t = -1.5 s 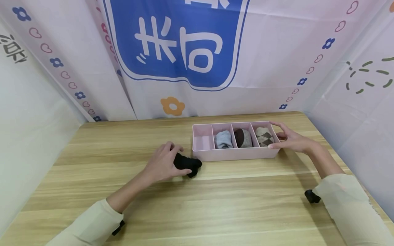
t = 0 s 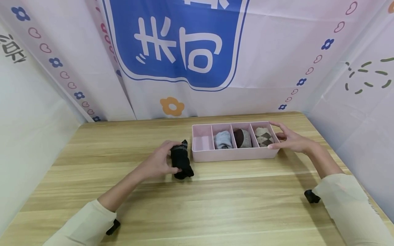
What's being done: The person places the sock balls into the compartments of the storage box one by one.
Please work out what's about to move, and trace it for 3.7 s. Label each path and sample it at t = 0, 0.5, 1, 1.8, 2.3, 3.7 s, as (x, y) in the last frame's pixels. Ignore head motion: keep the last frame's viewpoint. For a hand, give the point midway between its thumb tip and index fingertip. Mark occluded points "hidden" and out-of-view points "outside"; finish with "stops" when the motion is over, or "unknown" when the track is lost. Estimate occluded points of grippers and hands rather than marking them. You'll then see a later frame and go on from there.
black sock ball: (181, 161) (180, 158) (180, 153) (186, 143) (194, 136) (202, 138)
left hand: (176, 156) (175, 154) (174, 150) (179, 140) (187, 133) (197, 138)

